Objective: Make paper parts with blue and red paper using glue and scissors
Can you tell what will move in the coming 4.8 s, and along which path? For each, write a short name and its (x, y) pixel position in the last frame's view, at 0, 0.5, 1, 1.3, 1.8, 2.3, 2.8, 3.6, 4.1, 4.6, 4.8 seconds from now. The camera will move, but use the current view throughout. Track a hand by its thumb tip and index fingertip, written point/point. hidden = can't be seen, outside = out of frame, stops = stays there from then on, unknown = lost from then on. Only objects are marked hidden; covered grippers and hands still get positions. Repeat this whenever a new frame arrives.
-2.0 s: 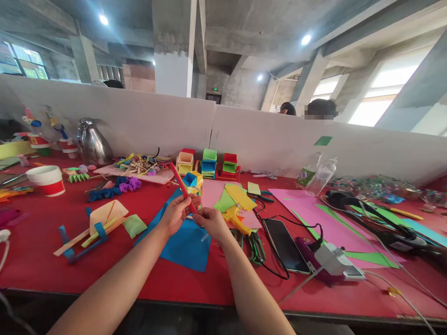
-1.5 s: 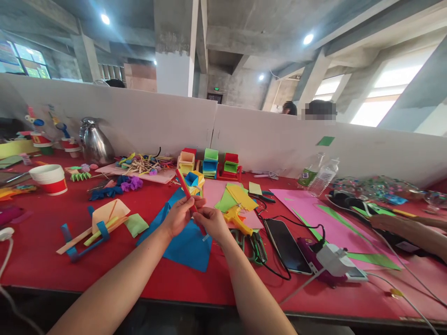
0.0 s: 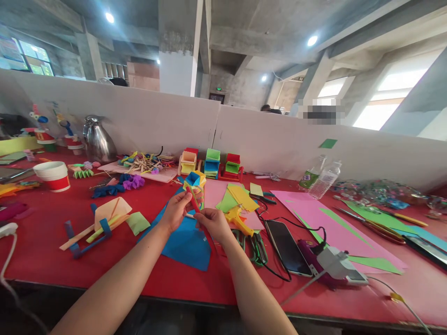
red paper strip: (202, 220) (201, 220) (199, 219) (203, 221) (203, 222) (201, 217) (198, 210) (191, 198) (189, 195) (195, 194) (208, 209)
left hand: (193, 193)/(197, 191) (188, 189)/(193, 189) (188, 191)/(191, 191) (195, 195)/(197, 195) (200, 200)/(203, 200) (200, 200)/(203, 203) (198, 198)/(202, 201) (196, 196)/(199, 200) (196, 195)/(198, 198) (203, 202)/(204, 206) (212, 217)/(214, 224)
right hand: (194, 213)/(197, 222) (193, 215)/(196, 224) (192, 215)/(194, 225) (196, 212)/(196, 223) (197, 210)/(199, 220) (196, 211)/(197, 219) (194, 214)/(196, 223) (194, 215)/(196, 223) (190, 221)/(194, 228) (205, 204)/(200, 213) (208, 204)/(209, 211)

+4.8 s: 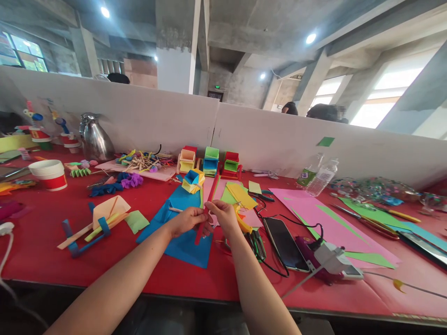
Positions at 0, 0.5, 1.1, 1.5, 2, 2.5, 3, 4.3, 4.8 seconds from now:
red paper strip: (207, 207) (205, 214) (197, 228) (195, 230) (195, 230) (197, 222) (199, 206) stops
green-handled scissors: (251, 243) (251, 243) (251, 243) (251, 243) (251, 243) (251, 243) (251, 243) (239, 281) (218, 218)
left hand: (211, 215)/(213, 221) (203, 201)/(204, 205) (194, 194)/(193, 197) (189, 191)/(190, 196) (190, 190)/(191, 198) (195, 195)/(197, 199) (201, 200)/(201, 203) stops
right hand: (208, 202)/(208, 209) (204, 206)/(207, 214) (193, 222)/(198, 228) (189, 226)/(197, 231) (190, 217)/(193, 225) (191, 215)/(198, 224) (195, 212)/(201, 224) (240, 292)/(245, 261) (205, 223)/(218, 211)

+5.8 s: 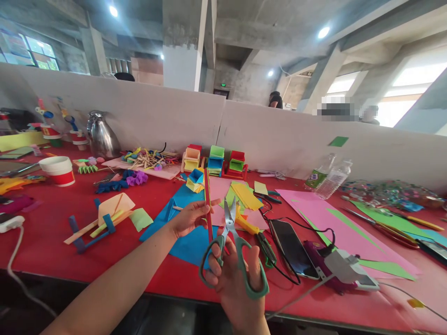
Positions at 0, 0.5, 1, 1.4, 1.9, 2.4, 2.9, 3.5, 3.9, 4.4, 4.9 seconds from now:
red paper strip: (208, 205) (213, 216) (202, 197) (212, 203) (197, 183) (195, 178) (198, 179) stops
green-handled scissors: (231, 244) (278, 251) (239, 241) (227, 237) (217, 251) (207, 257) (205, 257) (206, 256) stops
left hand: (211, 207)/(213, 213) (217, 218)/(218, 226) (206, 198)/(208, 203) (217, 212)/(219, 217) (202, 194)/(202, 199) (197, 191)/(201, 194) (200, 193)/(203, 198) (200, 195)/(204, 197) (202, 195)/(207, 196) stops
right hand: (255, 243)/(227, 239) (290, 266)/(267, 239) (224, 241)/(234, 229) (214, 237)/(225, 230) (208, 246)/(215, 236) (196, 267)/(203, 247) (195, 266)/(202, 245) (196, 264)/(203, 246) stops

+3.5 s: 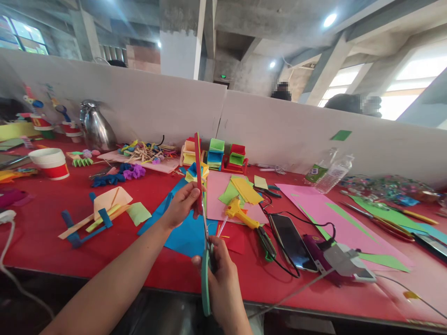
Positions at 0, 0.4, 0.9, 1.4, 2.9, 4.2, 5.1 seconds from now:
red paper strip: (198, 174) (199, 175) (200, 176) (199, 175) (207, 178) (202, 181) (202, 181)
left hand: (201, 189)/(204, 192) (202, 189)/(207, 191) (202, 189)/(207, 188) (201, 189)/(207, 189) (208, 196)/(215, 190) (201, 191)/(200, 197) (202, 190)/(199, 196)

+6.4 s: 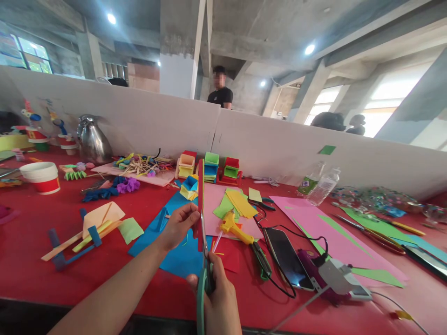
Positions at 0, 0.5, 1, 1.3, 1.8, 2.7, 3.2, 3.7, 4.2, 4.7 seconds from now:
right hand: (192, 272)/(202, 256) (191, 276)/(200, 258) (190, 276)/(198, 258) (192, 276)/(199, 259) (194, 278)/(202, 260) (190, 282)/(200, 260) (194, 277)/(202, 259) stops

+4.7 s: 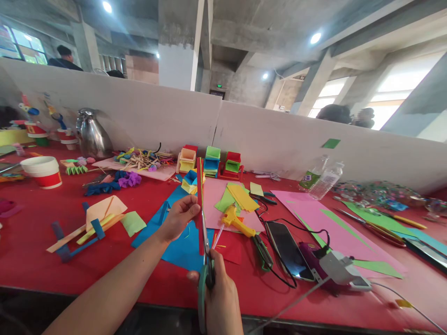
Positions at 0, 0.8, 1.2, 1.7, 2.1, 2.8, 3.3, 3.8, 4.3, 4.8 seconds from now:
red paper strip: (200, 205) (202, 207) (202, 208) (198, 209) (198, 211) (199, 213) (200, 214) (203, 214) (203, 215) (198, 217)
right hand: (198, 270)/(204, 253) (198, 266)/(208, 250) (200, 267)/(207, 250) (198, 266)/(207, 251) (200, 264)/(207, 250) (197, 265)/(206, 250) (201, 267)/(205, 249) (197, 261)/(206, 246) (201, 261)/(205, 245) (199, 267)/(203, 250)

